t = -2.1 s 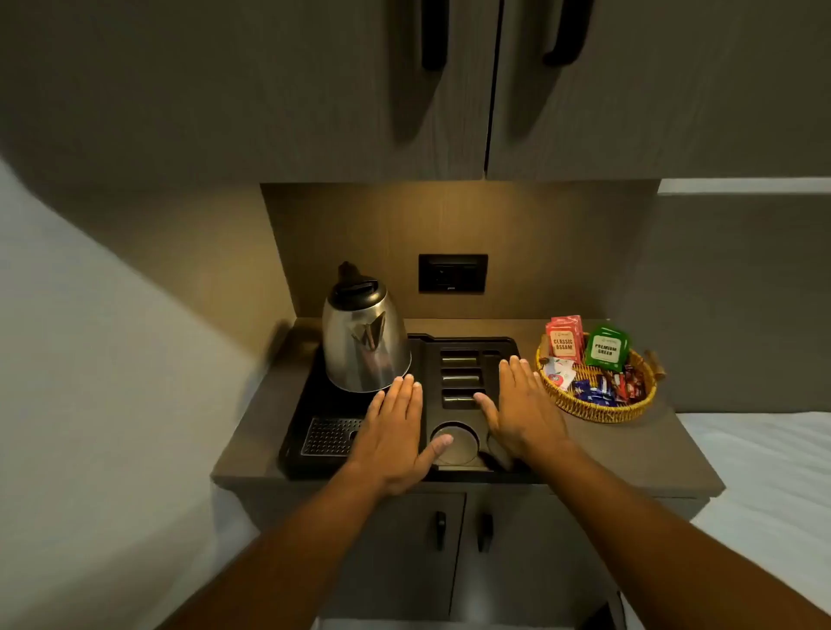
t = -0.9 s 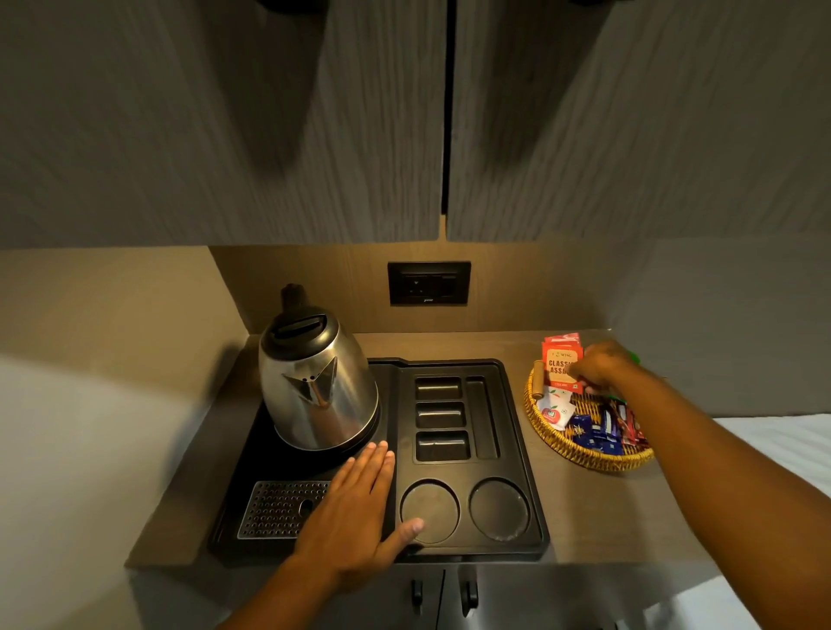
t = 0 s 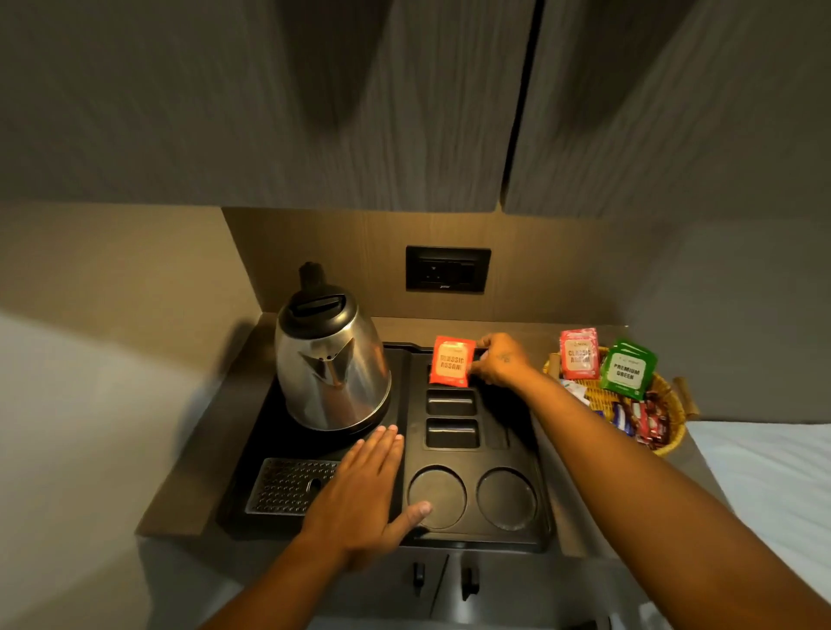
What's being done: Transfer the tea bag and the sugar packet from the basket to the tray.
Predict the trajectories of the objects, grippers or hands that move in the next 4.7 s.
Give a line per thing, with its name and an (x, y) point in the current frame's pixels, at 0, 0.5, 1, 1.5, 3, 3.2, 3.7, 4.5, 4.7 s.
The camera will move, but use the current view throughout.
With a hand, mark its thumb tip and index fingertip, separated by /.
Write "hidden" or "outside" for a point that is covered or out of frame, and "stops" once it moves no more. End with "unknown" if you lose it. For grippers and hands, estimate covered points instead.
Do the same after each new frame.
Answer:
green Premium Green tea bags: (626, 372) (619, 369) (624, 363) (453, 386) (447, 390) stops
white sugar packets: (574, 391) (574, 391) (574, 391) hidden (459, 429) stops
blue sachets: (603, 431) (603, 431) (603, 431) (603, 431) (603, 431) (603, 431) (592, 420) (484, 383) (484, 383)
right hand: (476, 366)/(482, 351) (616, 397)/(634, 354) (626, 355)/(632, 351) (452, 377)/(451, 372) (480, 420)/(484, 404) (574, 407)/(596, 402) (588, 429)/(613, 419) (604, 389)/(621, 389) (630, 408)/(639, 400)

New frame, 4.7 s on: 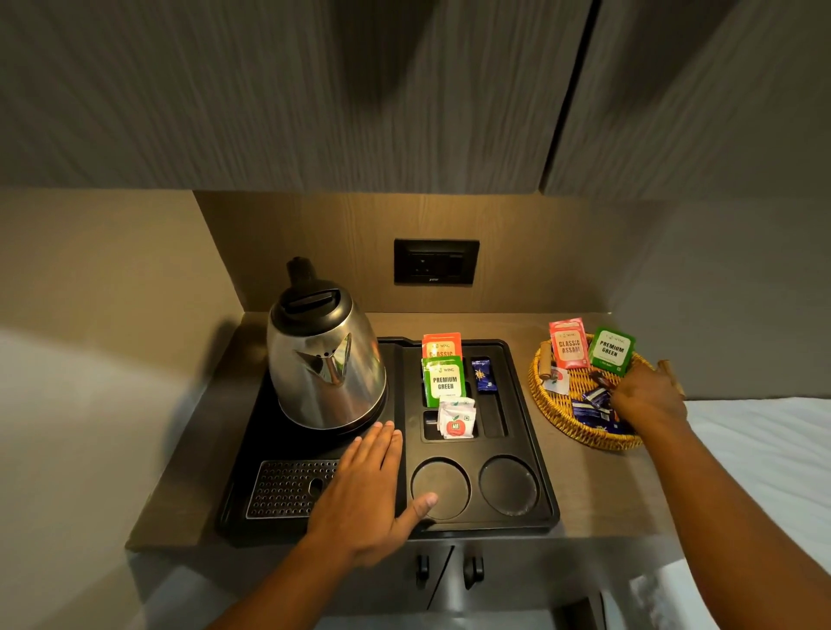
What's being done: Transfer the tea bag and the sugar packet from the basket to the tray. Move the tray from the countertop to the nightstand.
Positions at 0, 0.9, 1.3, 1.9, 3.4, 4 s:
red coffee sachets: hidden (480, 378) (486, 400) (488, 402) hidden hidden
left hand: (433, 491)/(398, 423) (434, 491)/(400, 422) (425, 481)/(398, 425) (261, 405)/(251, 425) outside unknown
right hand: (619, 390)/(627, 382) (484, 397)/(486, 393) (496, 394)/(513, 411) (519, 405)/(524, 431) unknown

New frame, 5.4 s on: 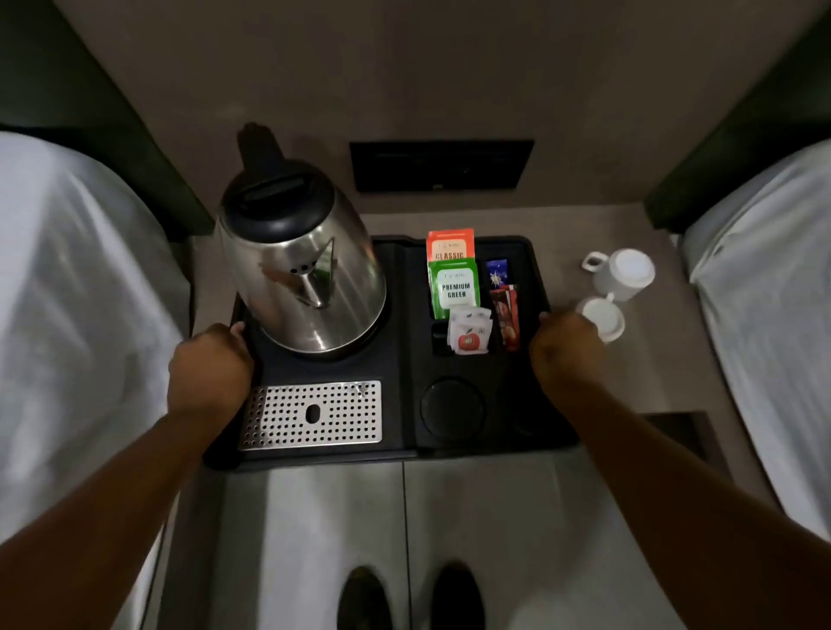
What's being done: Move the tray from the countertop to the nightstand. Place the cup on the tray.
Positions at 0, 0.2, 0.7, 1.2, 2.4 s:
black tray: (393, 351) (395, 341) (400, 326) (394, 328) (394, 328)
white cup: (601, 320) (601, 320) (601, 320) (603, 320) (454, 380)
white cup: (625, 274) (625, 274) (625, 274) (618, 276) (510, 375)
left hand: (231, 327)/(227, 361) (248, 320)/(248, 353) (268, 333)/(241, 349) (616, 354)/(586, 297) (478, 404)/(441, 343)
right hand: (551, 323)/(547, 331) (533, 311)/(537, 328) (564, 309)/(564, 321) (622, 309)/(607, 253) (490, 410)/(516, 338)

